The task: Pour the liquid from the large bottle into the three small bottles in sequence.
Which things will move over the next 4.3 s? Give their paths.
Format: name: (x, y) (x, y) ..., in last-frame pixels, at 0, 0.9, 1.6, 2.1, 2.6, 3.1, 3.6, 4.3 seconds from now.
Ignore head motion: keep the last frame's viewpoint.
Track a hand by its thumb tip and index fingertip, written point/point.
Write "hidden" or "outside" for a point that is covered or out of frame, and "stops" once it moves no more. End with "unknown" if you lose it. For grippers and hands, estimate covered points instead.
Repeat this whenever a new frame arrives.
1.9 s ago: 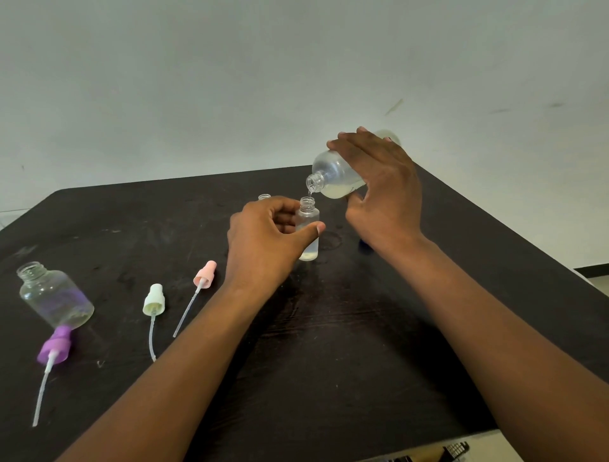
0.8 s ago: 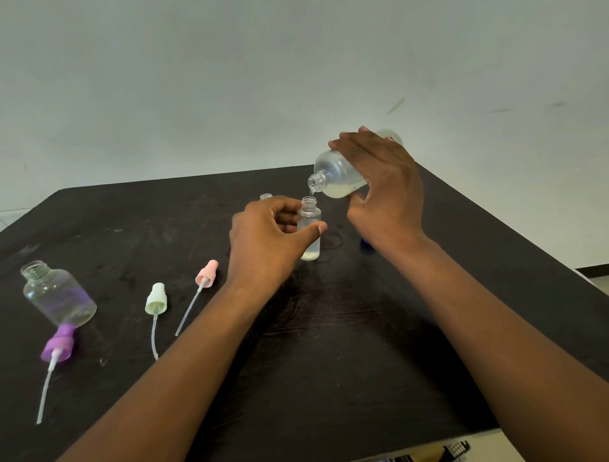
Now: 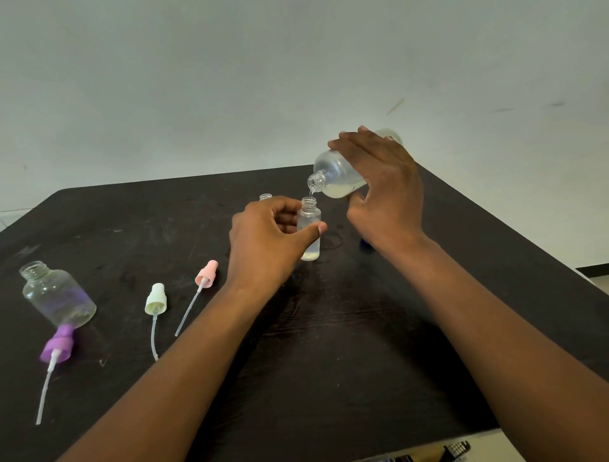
small slim frosted bottle: (309, 230) (309, 229) (309, 229) (310, 230) (310, 229) (309, 230) (310, 229) (284, 199)
left hand: (326, 221)/(311, 206) (324, 222)/(308, 206) (324, 222)/(309, 205) (323, 222)/(308, 207) (325, 223)/(309, 208) (326, 225)/(309, 207) (325, 222)/(308, 205) (293, 187)/(280, 169)
right hand: (364, 193)/(341, 145) (364, 193)/(340, 144) (364, 193)/(341, 144) (363, 193)/(340, 144) (363, 193)/(340, 144) (363, 193)/(340, 144) (357, 193)/(337, 145) (327, 184)/(354, 131)

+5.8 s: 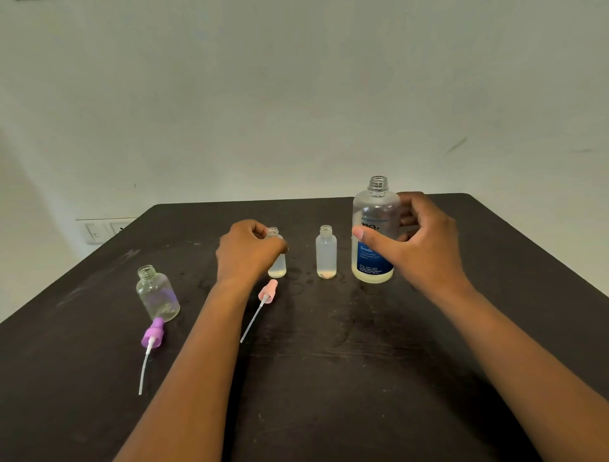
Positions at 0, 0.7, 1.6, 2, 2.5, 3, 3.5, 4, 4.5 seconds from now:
large clear bottle with blue label: (375, 234) (374, 235) (327, 277) (342, 263) (394, 215) (394, 216) (394, 217) stops
small round clear bottle: (158, 294) (158, 294) (159, 293) (175, 254) (332, 229) (351, 258) (357, 263) stops
left hand: (281, 241)/(273, 239) (288, 214)/(276, 194) (176, 280)/(158, 287) (190, 239)/(173, 243) (344, 227)/(336, 223) (363, 250)/(352, 243) (373, 257)/(361, 245) stops
right hand: (360, 223)/(385, 200) (360, 225)/(384, 198) (313, 277)/(330, 238) (327, 255)/(346, 223) (366, 223)/(407, 191) (372, 238)/(399, 190) (376, 242)/(393, 190) (383, 242)/(385, 193) (391, 239)/(381, 195)

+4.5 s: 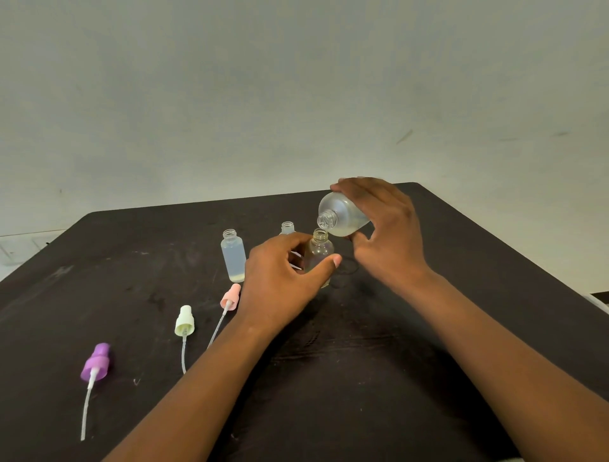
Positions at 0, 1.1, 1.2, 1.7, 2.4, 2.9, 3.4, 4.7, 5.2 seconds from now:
left hand: (334, 250)/(319, 239) (337, 254)/(320, 247) (338, 254)/(321, 247) (338, 255)/(322, 250) stops
right hand: (352, 232)/(340, 188) (363, 231)/(339, 189) stops

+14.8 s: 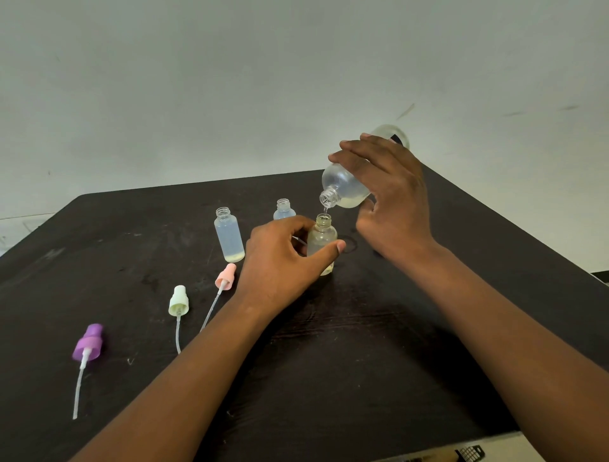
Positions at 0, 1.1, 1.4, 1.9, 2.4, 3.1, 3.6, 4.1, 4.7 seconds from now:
large clear bottle with blue label: (363, 169) (363, 168) (362, 168) (362, 168) (362, 168) (362, 168) (361, 169) (357, 177) (352, 188)
small round clear bottle: (322, 245) (322, 245) (322, 245) (322, 245) (323, 245) (322, 244) (322, 245) (320, 242) (310, 230)
left hand: (342, 236)/(323, 230) (342, 236)/(323, 231) (342, 237)/(323, 231) (342, 237)/(323, 234) (342, 236)/(323, 234) (344, 235)/(324, 231) (343, 236)/(323, 231) (340, 233)/(321, 231) (325, 223)/(308, 217)
right hand: (372, 199)/(342, 158) (373, 199)/(341, 159) (372, 199)/(340, 159) (374, 197)/(340, 159) (374, 198)/(340, 159) (373, 197)/(341, 158) (373, 197)/(340, 160) (368, 199)/(342, 159) (327, 196)/(352, 160)

